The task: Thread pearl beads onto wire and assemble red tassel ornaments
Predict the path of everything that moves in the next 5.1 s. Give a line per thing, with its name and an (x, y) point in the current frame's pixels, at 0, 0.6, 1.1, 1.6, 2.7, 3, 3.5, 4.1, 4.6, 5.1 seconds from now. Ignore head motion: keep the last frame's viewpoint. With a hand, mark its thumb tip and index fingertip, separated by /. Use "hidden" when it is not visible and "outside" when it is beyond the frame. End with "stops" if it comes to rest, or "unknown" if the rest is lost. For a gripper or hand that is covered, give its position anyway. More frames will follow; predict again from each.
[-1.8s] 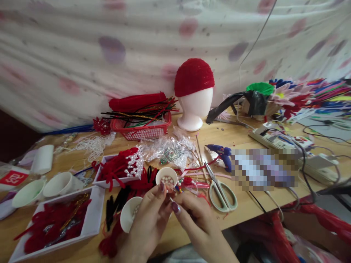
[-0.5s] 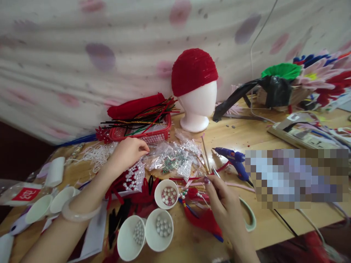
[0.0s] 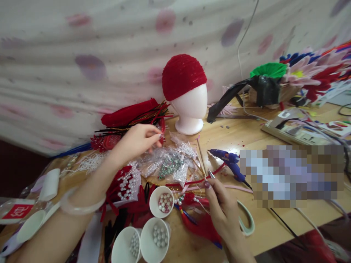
clear plastic bag of pearl beads: (183, 146) (184, 142) (191, 170) (189, 193) (199, 206) (196, 204) (196, 199) (202, 196) (197, 163) (186, 160)
red tassel ornament with beaded cord: (200, 221) (203, 225) (198, 236) (199, 241) (199, 242) (200, 239) (201, 237) (203, 234) (204, 230) (202, 244)
left hand: (161, 136)/(164, 138) (185, 132)/(178, 124) (190, 176)/(179, 147) (161, 201)/(177, 199) (183, 222)/(205, 218) (189, 217)/(198, 213) (191, 207)/(199, 208) (192, 195)/(193, 198) (187, 161)/(187, 162) (184, 158)/(182, 151)
right hand: (207, 186)/(201, 193) (213, 183)/(208, 194) (206, 192)/(197, 190) (203, 217)/(201, 222) (208, 224)/(204, 229) (201, 216)/(199, 224) (201, 213)/(199, 221) (214, 204)/(207, 206) (234, 187)/(223, 185) (239, 207)/(227, 207)

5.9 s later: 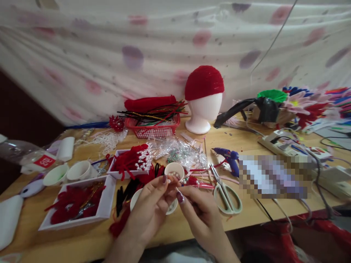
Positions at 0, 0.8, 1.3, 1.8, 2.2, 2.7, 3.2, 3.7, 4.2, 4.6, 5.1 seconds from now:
red tassel ornament with beaded cord: (192, 182) (190, 178) (191, 179) (192, 179) (196, 180) (197, 181) (198, 182) (199, 182) (199, 183) (199, 183) (207, 205)
left hand: (173, 180)/(171, 180) (175, 184)/(172, 181) (177, 189)/(175, 184) (181, 189)/(178, 183) (190, 193)/(185, 192) (188, 193)/(182, 190) (191, 195)/(184, 192) (194, 199)/(185, 196) (190, 200)/(184, 205) (190, 192)/(180, 198) (148, 162)/(142, 163)
right hand: (177, 195)/(167, 202) (177, 199)/(177, 212) (179, 197)/(179, 213) (183, 200)/(173, 202) (189, 202)/(188, 214) (190, 203)/(183, 209) (192, 204)/(183, 208) (191, 202)/(186, 209) (192, 200)/(186, 214) (195, 198)/(192, 205) (209, 184)/(207, 183)

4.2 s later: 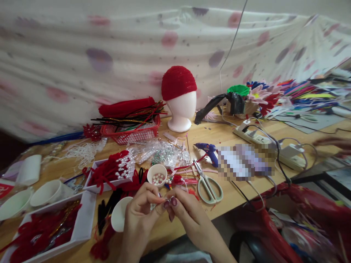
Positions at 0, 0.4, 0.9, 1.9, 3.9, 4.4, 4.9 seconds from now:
red tassel ornament with beaded cord: (177, 180) (177, 181) (185, 200) (203, 183) (196, 176) (207, 178) (207, 185)
left hand: (168, 200)/(164, 206) (167, 192)/(161, 199) (115, 171)/(112, 172) (141, 185)/(144, 189) unknown
right hand: (170, 199)/(167, 214) (173, 197)/(173, 204) (190, 179)/(187, 179) (177, 185)/(179, 197) (176, 177)/(173, 178) (186, 178)/(181, 179) (175, 189)/(169, 190)

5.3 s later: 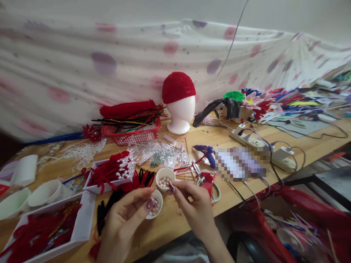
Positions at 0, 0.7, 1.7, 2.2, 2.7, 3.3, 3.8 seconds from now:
red tassel ornament with beaded cord: (207, 181) (196, 191) (195, 188) stops
right hand: (173, 187)/(167, 187) (156, 204)/(149, 209) (159, 203)/(154, 209) (160, 206)/(156, 212) (161, 208)/(155, 214) (159, 205)/(150, 208) (159, 201)/(148, 203)

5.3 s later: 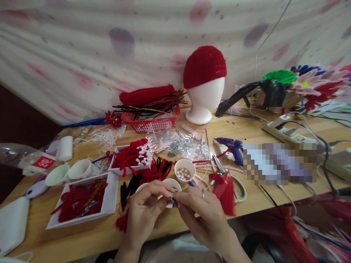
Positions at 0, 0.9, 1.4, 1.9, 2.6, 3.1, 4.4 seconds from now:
red tassel ornament with beaded cord: (224, 190) (225, 191) (225, 194) (222, 193) (222, 188) (220, 184) (222, 185)
thin metal wire: hidden hidden hidden (249, 149) (230, 212) (216, 205) (223, 215)
left hand: (172, 196)/(170, 199) (166, 191)/(161, 194) (165, 201)/(161, 202) (168, 192)/(164, 191) (171, 191)/(169, 188) (173, 187)/(172, 186) (177, 187)/(173, 186)
right hand: (181, 200)/(170, 200) (179, 198)/(173, 200) (224, 162)/(222, 166) (240, 156)/(237, 156) (205, 208)/(185, 214) (197, 199)/(181, 204) (197, 203)/(180, 207)

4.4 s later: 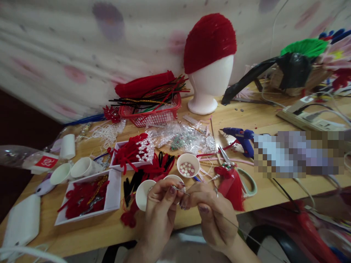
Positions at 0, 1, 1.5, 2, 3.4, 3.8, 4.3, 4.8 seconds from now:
red tassel ornament with beaded cord: (231, 186) (233, 185) (234, 185) (233, 184) (237, 193) (241, 192) (244, 189) (253, 181)
thin metal wire: (233, 224) (237, 221) (238, 219) (234, 208) (214, 231) (211, 208) (216, 201) hidden
left hand: (179, 188)/(174, 186) (182, 195)/(179, 195) (185, 192)/(180, 189) (185, 195)/(185, 194) (176, 193)/(176, 197) (181, 192)/(183, 199) (185, 189)/(188, 195) (167, 175)/(156, 173)

